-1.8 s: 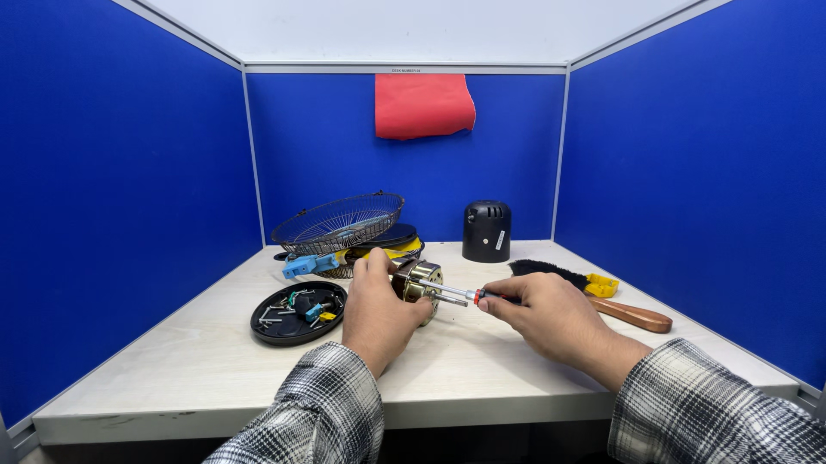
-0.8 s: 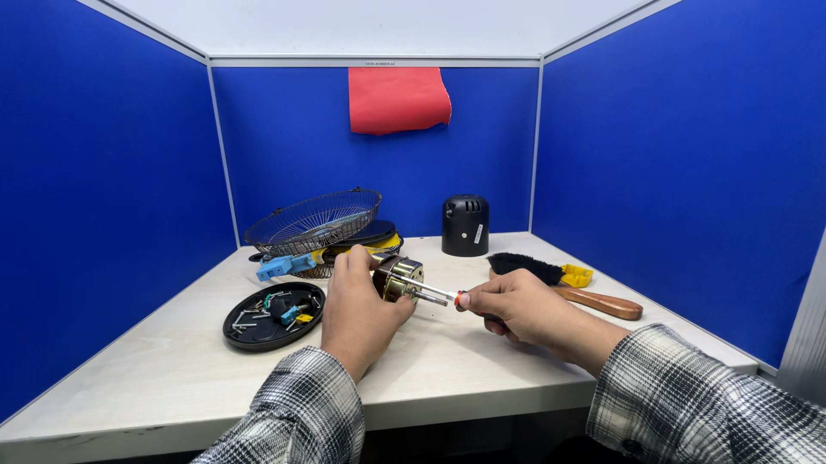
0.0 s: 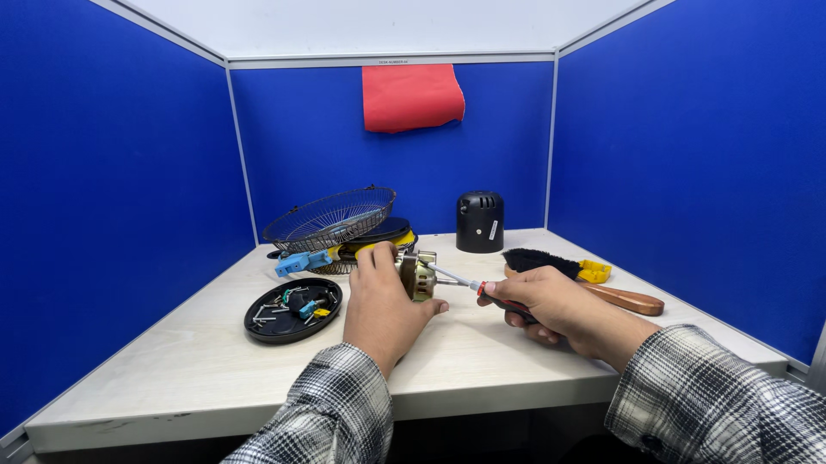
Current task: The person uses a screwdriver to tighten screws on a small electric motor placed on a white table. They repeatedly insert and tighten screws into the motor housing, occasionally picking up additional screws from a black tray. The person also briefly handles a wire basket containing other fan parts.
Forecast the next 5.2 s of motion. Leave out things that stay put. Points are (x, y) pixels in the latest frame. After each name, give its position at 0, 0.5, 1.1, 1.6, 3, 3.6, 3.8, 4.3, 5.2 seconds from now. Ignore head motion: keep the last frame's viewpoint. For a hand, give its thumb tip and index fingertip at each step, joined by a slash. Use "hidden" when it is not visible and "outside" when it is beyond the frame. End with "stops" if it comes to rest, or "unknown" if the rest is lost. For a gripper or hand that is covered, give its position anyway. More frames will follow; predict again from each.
red and black screwdriver: (485, 290) (499, 276) (497, 283) (471, 290) (466, 295) stops
left hand: (443, 309)/(393, 249) (426, 291)/(368, 237) (396, 270)/(379, 251) (300, 293)/(311, 285) (311, 313)/(309, 311) (270, 307)/(283, 300) (277, 305)/(286, 301) (289, 309)/(278, 311) (291, 315)/(275, 314)
right hand: (487, 285)/(483, 309) (510, 272)/(498, 300) (504, 307)/(509, 296) (478, 308)/(482, 294) (481, 315)/(482, 297) stops

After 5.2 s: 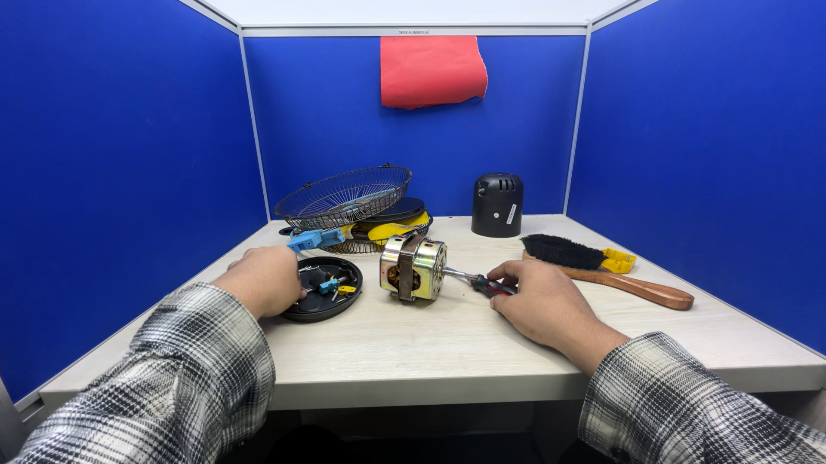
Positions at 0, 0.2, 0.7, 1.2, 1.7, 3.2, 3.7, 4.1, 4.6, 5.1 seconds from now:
red and black screwdriver: (479, 282) (478, 283) (478, 282) (478, 282) (534, 304) stops
long silver screw: hidden hidden hidden (308, 278) hidden (431, 254) (431, 254) stops
left hand: (301, 295)/(285, 293) (287, 291)/(282, 291) (298, 295)/(276, 299) (303, 285)/(288, 280) (405, 264)/(404, 257) (403, 250)/(401, 250) (416, 261)/(413, 261) (411, 259)/(408, 259) stops
right hand: (494, 303)/(494, 284) (494, 303)/(493, 284) (494, 304)/(494, 285) (494, 301)/(496, 282) (473, 268)/(476, 248) (446, 251)/(448, 249) (443, 254)/(448, 252) (436, 260)/(435, 247) (434, 263)/(431, 257) (441, 263)/(443, 263)

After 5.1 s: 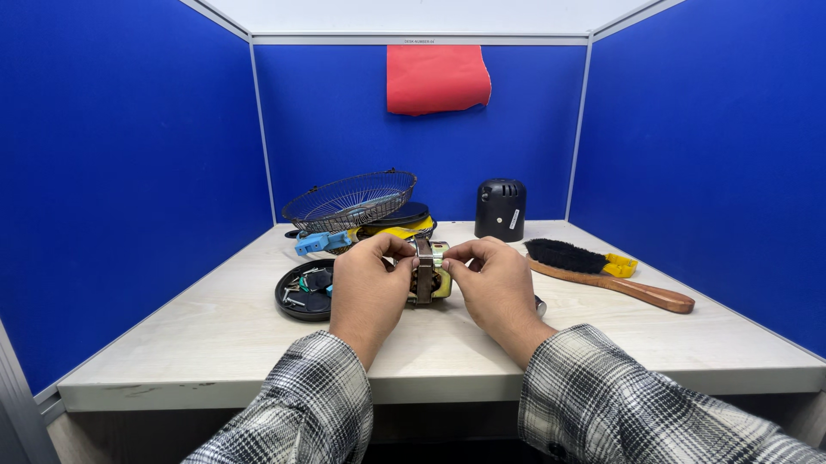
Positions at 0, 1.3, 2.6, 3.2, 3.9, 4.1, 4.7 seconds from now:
left hand: (414, 258)/(413, 255) (399, 256)/(399, 250) (399, 256)/(397, 253) (398, 257)/(393, 245) (400, 255)/(396, 260) stops
right hand: (446, 265)/(448, 265) (435, 271)/(431, 265) stops

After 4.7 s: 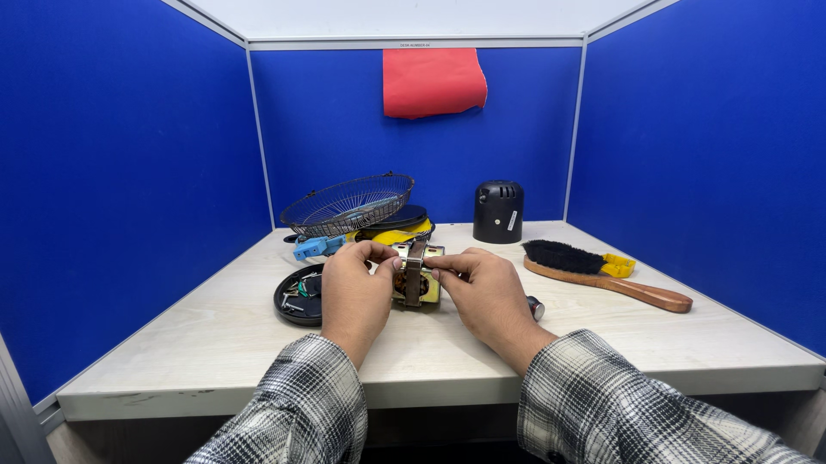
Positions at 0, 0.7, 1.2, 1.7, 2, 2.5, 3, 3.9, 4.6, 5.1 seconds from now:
red and black screwdriver: (534, 308) (534, 308) (534, 308) (534, 308) (534, 308) (534, 308) (534, 308) (534, 308) (486, 284) (490, 257)
left hand: (398, 259)/(394, 265) (396, 261)/(395, 262) (396, 261)/(394, 254) (397, 262)/(393, 254) (397, 266)/(393, 259) (398, 268)/(395, 264) (398, 266)/(395, 257) (400, 267)/(397, 260) (436, 283)/(396, 246) (433, 279)/(404, 256)

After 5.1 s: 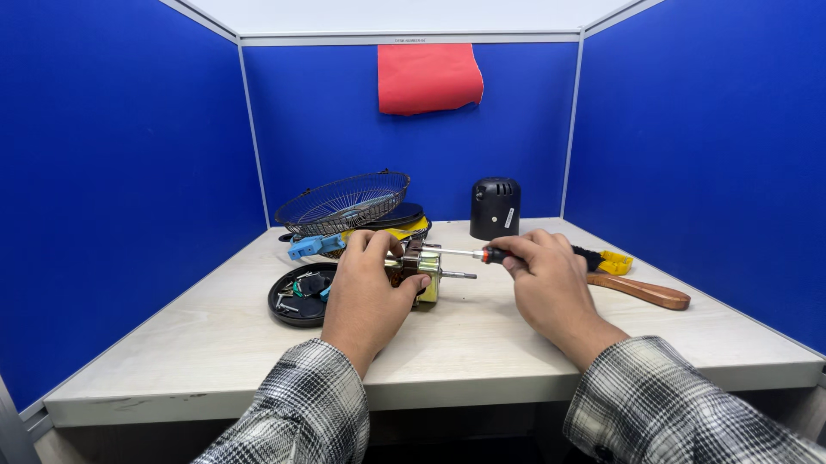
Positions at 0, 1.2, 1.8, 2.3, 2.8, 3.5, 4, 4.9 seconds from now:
red and black screwdriver: (488, 255) (498, 263) (503, 269) (499, 265) (499, 267) (489, 278) (485, 276) (486, 269)
left hand: (430, 278)/(400, 255) (427, 274)/(401, 257) (428, 276)/(400, 258) (428, 277)/(399, 261) (427, 277)/(400, 260) (448, 300)/(398, 257) (437, 295)/(398, 256) (436, 296)/(398, 259)
right hand: (507, 258)/(494, 251) (515, 263)/(505, 259) (523, 266)/(515, 271) (518, 264)/(512, 264) (517, 265)/(512, 265) (493, 289)/(498, 271) (497, 286)/(497, 289) (501, 283)/(508, 269)

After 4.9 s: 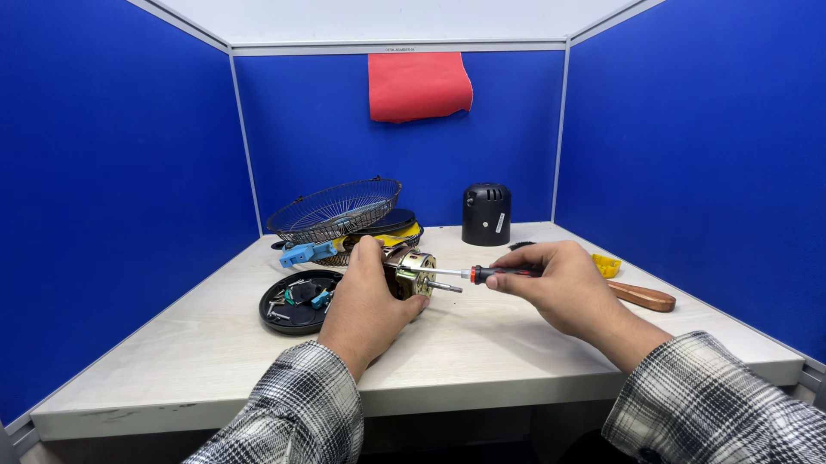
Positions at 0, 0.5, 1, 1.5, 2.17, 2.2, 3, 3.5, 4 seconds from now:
red and black screwdriver: (476, 275) (474, 277) (473, 274) (468, 279) (464, 281) (464, 281) (459, 281) (455, 290) (456, 288)
left hand: (427, 302)/(389, 265) (427, 300)/(389, 266) (427, 298)/(389, 264) (427, 299)/(389, 264) (428, 301)/(375, 238) (428, 301)/(377, 239) (422, 304)/(361, 236) (421, 307)/(379, 257) (416, 307)/(372, 252)
right hand: (491, 288)/(498, 273) (498, 290)/(504, 283) (497, 289)/(499, 263) (482, 297)/(481, 279) (467, 293)/(465, 269) (466, 293)/(464, 269) (457, 298)/(459, 273) (455, 297)/(461, 288) (448, 292)/(459, 286)

